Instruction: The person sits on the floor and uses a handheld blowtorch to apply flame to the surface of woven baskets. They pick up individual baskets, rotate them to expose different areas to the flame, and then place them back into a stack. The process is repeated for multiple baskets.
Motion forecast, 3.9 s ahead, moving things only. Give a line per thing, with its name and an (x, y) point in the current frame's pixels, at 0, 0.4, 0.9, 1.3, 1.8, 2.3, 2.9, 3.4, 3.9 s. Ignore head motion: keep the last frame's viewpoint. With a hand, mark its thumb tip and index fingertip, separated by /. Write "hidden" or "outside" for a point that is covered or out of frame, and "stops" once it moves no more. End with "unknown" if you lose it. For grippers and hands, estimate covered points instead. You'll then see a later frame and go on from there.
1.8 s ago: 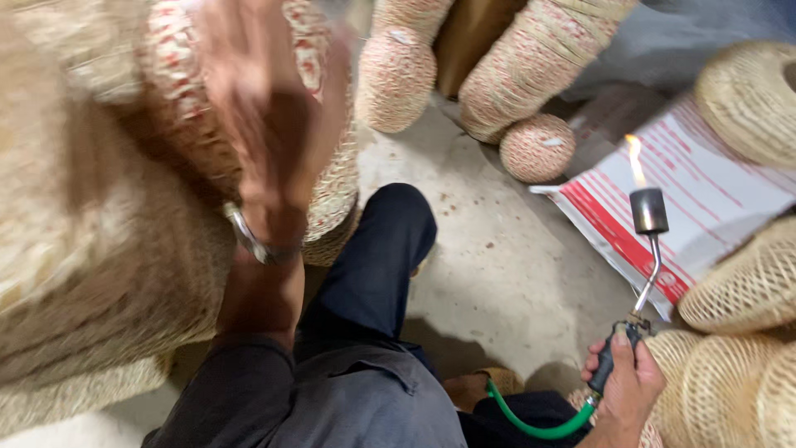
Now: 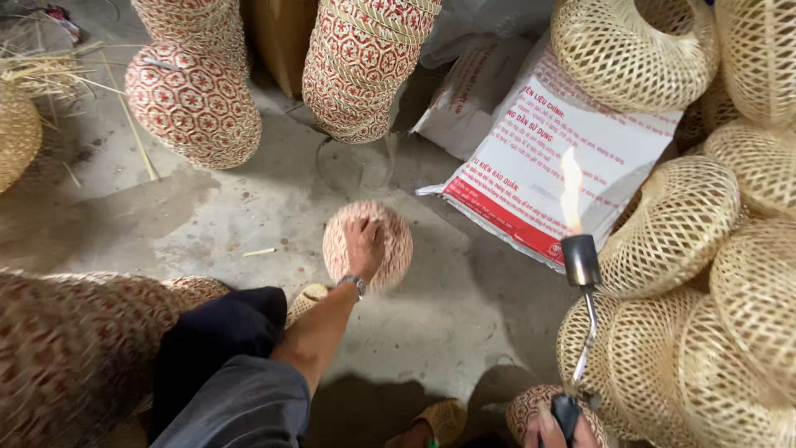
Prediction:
gas blowtorch with green hose: (590, 326) (609, 369) (580, 370) (603, 395) (465, 341) (463, 359) (492, 368) (519, 385) (474, 362)
large red-patterned woven basket: (367, 246) (429, 329) (431, 350) (441, 363) (385, 367) (378, 369) (371, 334) (397, 324) outside
left hand: (379, 228)/(381, 222) (379, 282)/(381, 273) (372, 295)/(380, 297) (382, 295)/(390, 296) (407, 356)/(406, 329) (378, 351)/(378, 325) (354, 325)/(347, 297) (359, 321)/(363, 290) outside/(401, 418)
right hand: (538, 413)/(537, 414) (536, 433)/(543, 414) (488, 413)/(514, 413) (501, 423)/(525, 430) (412, 373)/(426, 371) (412, 387)/(423, 388) (447, 409)/(460, 419) (466, 436)/(480, 432) (417, 404)/(429, 397)

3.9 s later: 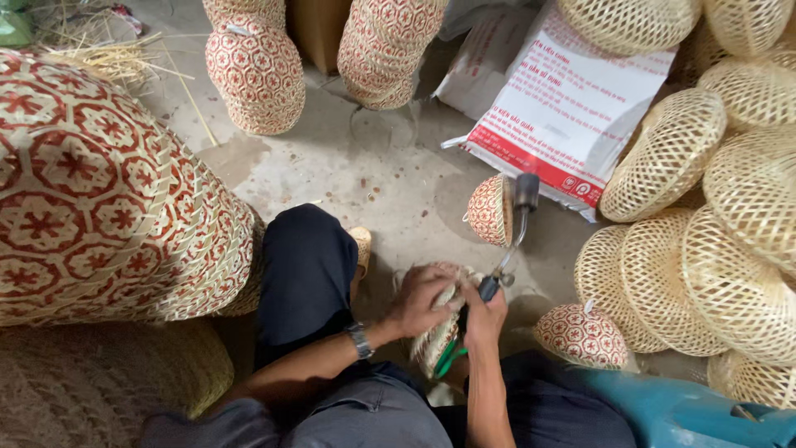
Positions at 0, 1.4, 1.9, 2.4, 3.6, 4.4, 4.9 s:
gas blowtorch with green hose: (512, 246) (621, 311) (525, 264) (556, 263) (531, 233) (548, 215) (555, 220)
large red-patterned woven basket: (438, 317) (407, 307) (393, 299) (414, 302) (446, 113) (462, 150) (452, 141)
medium red-patterned woven basket: hidden (495, 329) (488, 258) stops
left hand: (460, 303)/(459, 278) (409, 321)/(411, 298) (393, 299)/(376, 281) (383, 285)/(377, 275) (395, 130)/(388, 97) (415, 146)/(412, 117) (403, 133)/(420, 93)
right hand: (466, 285)/(475, 280) (534, 333)/(548, 333) (488, 293)/(503, 297) (514, 302)/(524, 302) (524, 278)/(520, 283) (535, 257)/(531, 266) (545, 262)/(543, 276)

